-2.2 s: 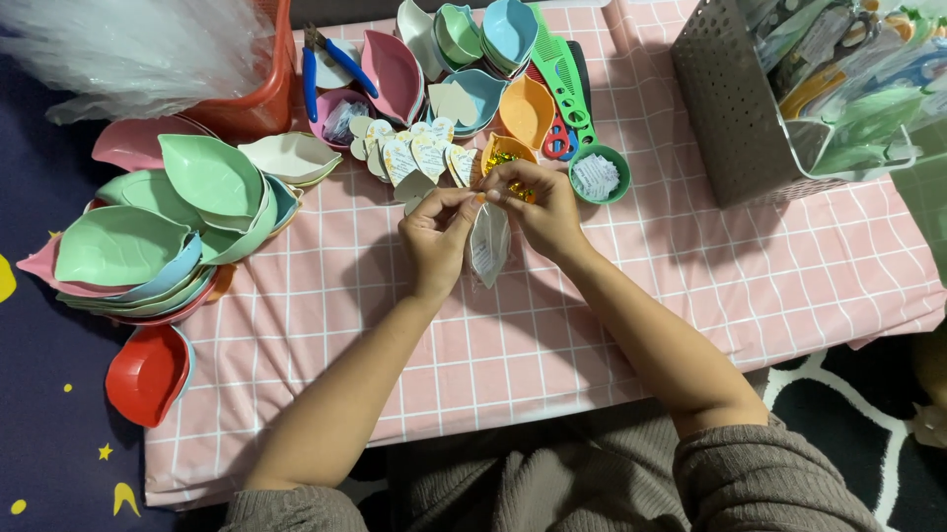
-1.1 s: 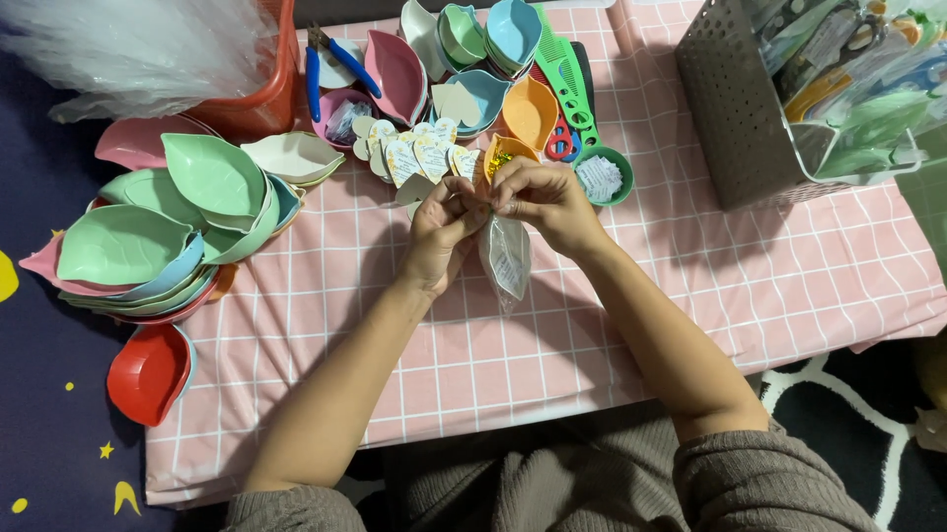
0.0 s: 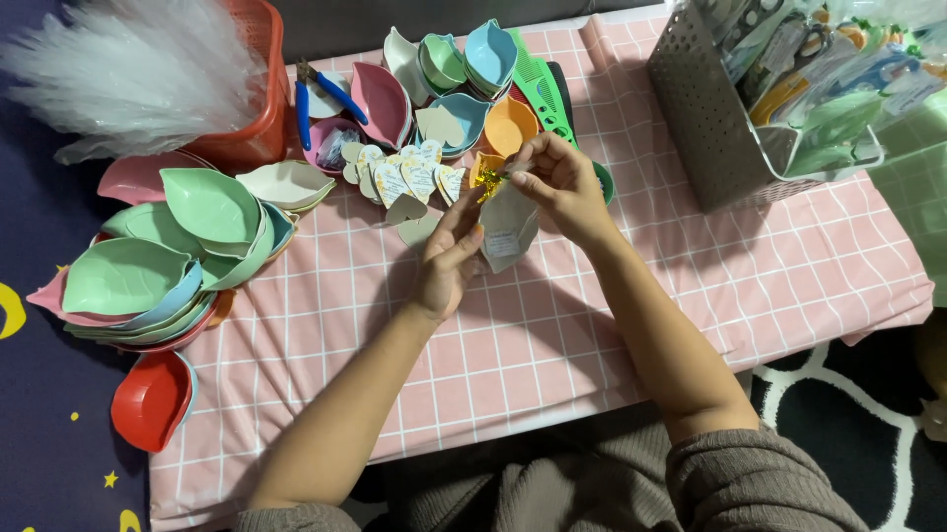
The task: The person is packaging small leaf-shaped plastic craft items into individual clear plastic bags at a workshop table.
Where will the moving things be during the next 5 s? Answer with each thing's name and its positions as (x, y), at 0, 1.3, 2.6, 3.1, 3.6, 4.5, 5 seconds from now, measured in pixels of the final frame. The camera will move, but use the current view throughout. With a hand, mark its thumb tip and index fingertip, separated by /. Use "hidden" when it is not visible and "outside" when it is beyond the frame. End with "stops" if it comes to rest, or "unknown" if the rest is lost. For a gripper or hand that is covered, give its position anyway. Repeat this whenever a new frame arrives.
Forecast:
bagged white leaf dish: (506, 231) outside (785, 112) stops
pink checkered tablecloth: (525, 322) (525, 322) (525, 322) (525, 322) (547, 294) (558, 265) (570, 276)
left hand: (483, 229)/(485, 187) (517, 264)/(525, 250) (519, 267)/(528, 256) (516, 264)/(526, 257) (512, 262)/(515, 234) (517, 257)/(501, 214) (513, 277)/(499, 241)
right hand: (506, 175)/(513, 159) outside (676, 81)/(665, 57) (595, 130)/(596, 105) (570, 87)/(591, 50) (561, 70)/(576, 39) (566, 70)/(581, 39)

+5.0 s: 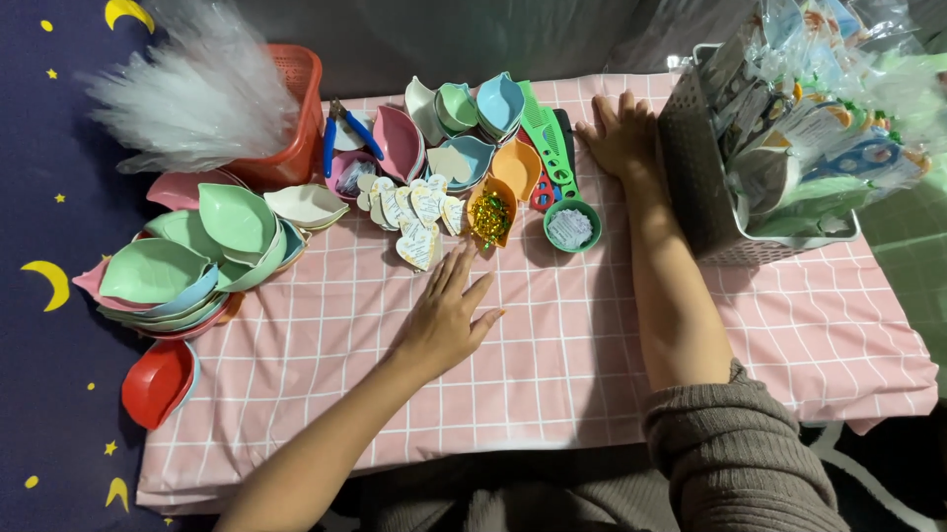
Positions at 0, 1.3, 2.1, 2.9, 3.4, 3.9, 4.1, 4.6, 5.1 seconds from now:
bagged white leaf dish: (762, 180) (762, 180) (846, 184) outside (943, 283) (746, 182) (725, 159) stops
gray perforated basket of packaged items: (758, 160) (758, 160) (842, 169) outside outside (753, 157) (730, 140) stops
pink checkered tablecloth: (530, 313) (518, 314) (519, 312) (501, 319) (501, 314) (521, 314) (517, 313) (515, 320) (515, 320)
left hand: (498, 310)/(490, 274) (593, 463)/(605, 386) (689, 371)/(682, 307) (810, 208)/(777, 161) (761, 184)/(767, 154) (592, 440)/(605, 391) (583, 463)/(593, 418) (473, 282)/(478, 273) (467, 244)/(460, 227)
right hand: (577, 124)/(594, 97) (849, 280)/(859, 269) (901, 247)/(874, 222) outside outside (822, 223)/(801, 190) (787, 210)/(759, 184) (863, 190)/(833, 175) (782, 208)/(768, 204)

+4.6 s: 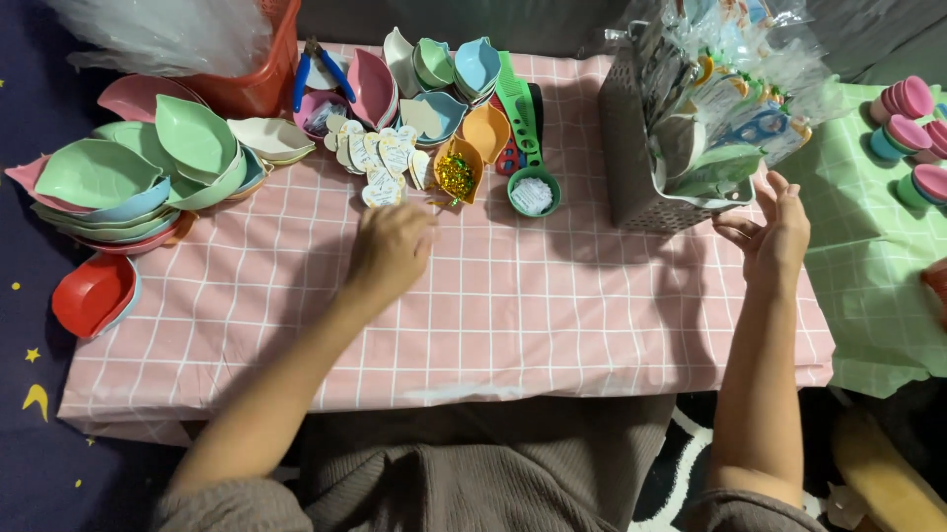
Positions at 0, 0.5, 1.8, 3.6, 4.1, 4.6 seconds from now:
clear plastic bag: hidden hidden hidden hidden (230, 99) (378, 167)
left hand: (432, 234)/(438, 227) (431, 205)/(426, 187) (460, 186)/(457, 176) (75, 27)/(46, 12) (172, 85)/(174, 92) (334, 168)/(325, 166)
right hand: (790, 187)/(769, 175) (725, 206)/(714, 201) (707, 202)/(691, 217) (708, 218)/(695, 233) (793, 219)/(771, 217) (511, 213)/(502, 186)

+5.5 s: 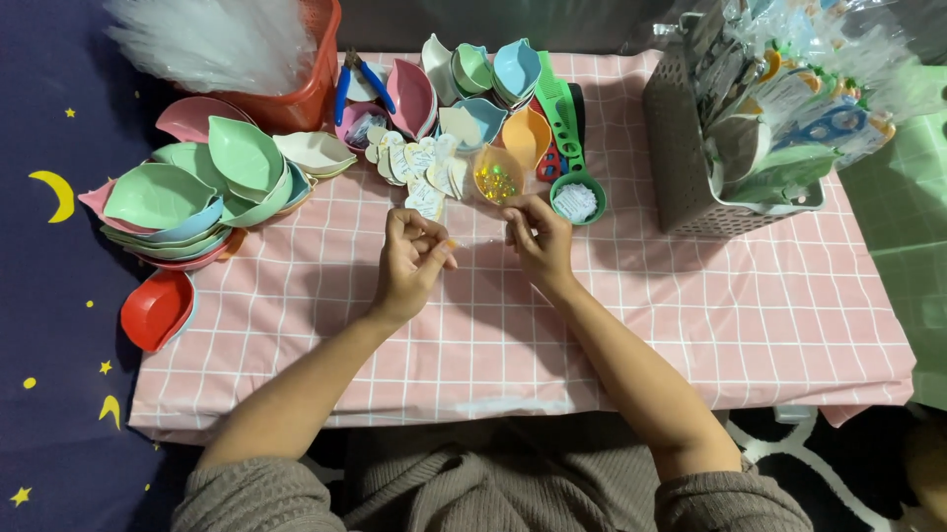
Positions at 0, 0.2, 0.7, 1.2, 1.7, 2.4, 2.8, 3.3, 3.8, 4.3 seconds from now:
clear plastic bag: (481, 199) (477, 206) (485, 238) (466, 270) (474, 270) (451, 292) (448, 321) (449, 322) (450, 315) (455, 314)
green leaf dish: (246, 155) (246, 155) (246, 155) (245, 149) (246, 149) (416, 177) (478, 226) (508, 203) (500, 201) (492, 221)
left hand: (447, 242)/(425, 227) (444, 248)/(430, 233) (421, 230)/(411, 216) (283, 175)/(247, 165) (288, 174)/(212, 149) (421, 220)/(386, 167) (457, 254)/(465, 222) (442, 292)/(426, 244) (445, 277)/(439, 252) (457, 270)/(445, 241)
right hand: (508, 207)/(501, 209) (511, 208)/(497, 212) (526, 192)/(515, 199) (481, 220)/(478, 231) (487, 221)/(480, 232) (465, 256)/(461, 249) (484, 227)/(484, 213) (508, 201)/(516, 189) (524, 196)/(517, 182) (523, 208)/(516, 184)

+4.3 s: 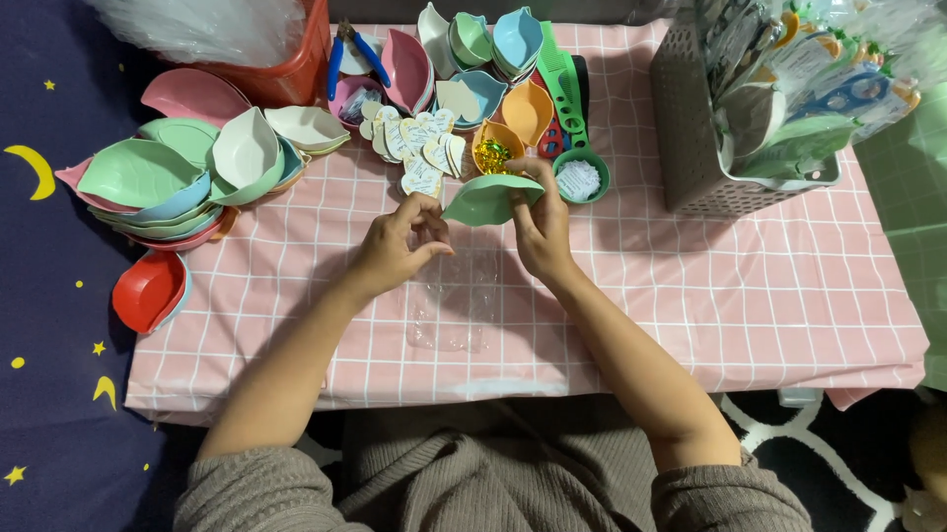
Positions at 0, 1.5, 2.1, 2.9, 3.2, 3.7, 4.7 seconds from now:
clear plastic bag: (451, 296) (437, 281) (443, 282) (450, 292) (451, 290) (450, 291) (465, 286)
green leaf dish: (490, 199) (473, 223) (464, 225) (472, 229) stops
small white paper label: hidden hidden hidden hidden hidden (582, 158) (473, 213)
left hand: (454, 251)/(441, 221) (454, 239)/(431, 172) (449, 230)/(429, 172) (456, 244)/(460, 205) (456, 241)/(460, 204) (452, 240)/(458, 203) (459, 246)/(460, 200)
right hand: (521, 186)/(514, 161) (487, 211)/(474, 181) (464, 232)/(469, 161) (573, 174)/(576, 152) (576, 181)/(574, 161) (599, 153)/(597, 132) (488, 205)/(489, 204)

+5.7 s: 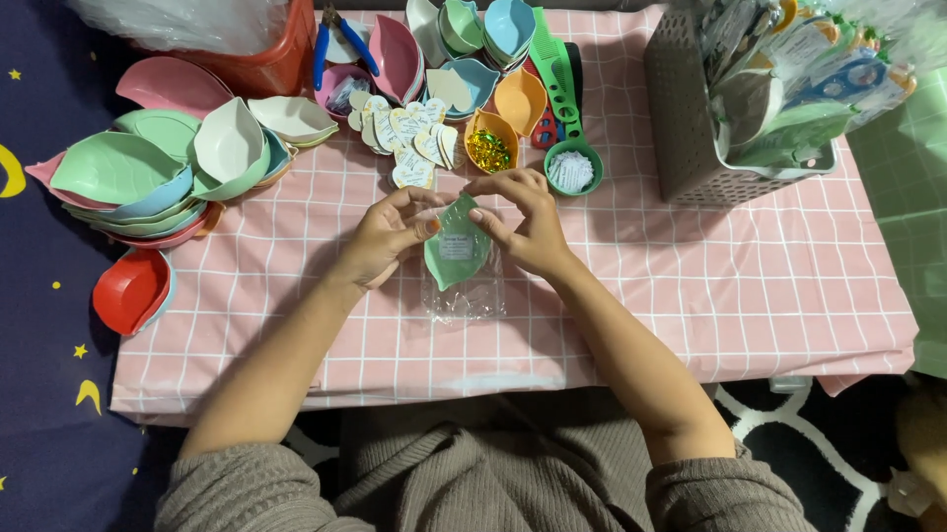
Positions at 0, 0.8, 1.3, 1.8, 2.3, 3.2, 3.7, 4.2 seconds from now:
clear plastic bag: (463, 270) (453, 270) (450, 271) (445, 281) (451, 268) (442, 204) (432, 199) (435, 200)
green leaf dish: (457, 245) (453, 267) (453, 273) (445, 283) (451, 265) (439, 202) stops
small white paper label: (457, 247) (448, 264) (450, 270) (441, 283) (449, 269) (445, 212) (437, 211) (436, 214)
left hand: (445, 220)/(446, 201) (440, 215)/(429, 213) (445, 214)/(432, 214) (446, 217)/(433, 214) (457, 222)/(462, 207) (422, 163)/(419, 161) stops
right hand: (470, 211)/(468, 189) (461, 224)/(473, 213) (455, 240)/(478, 227) (453, 235)/(453, 235) (470, 218)/(494, 225) (561, 150)/(563, 170) (535, 153)/(531, 149) (495, 141)/(497, 133)

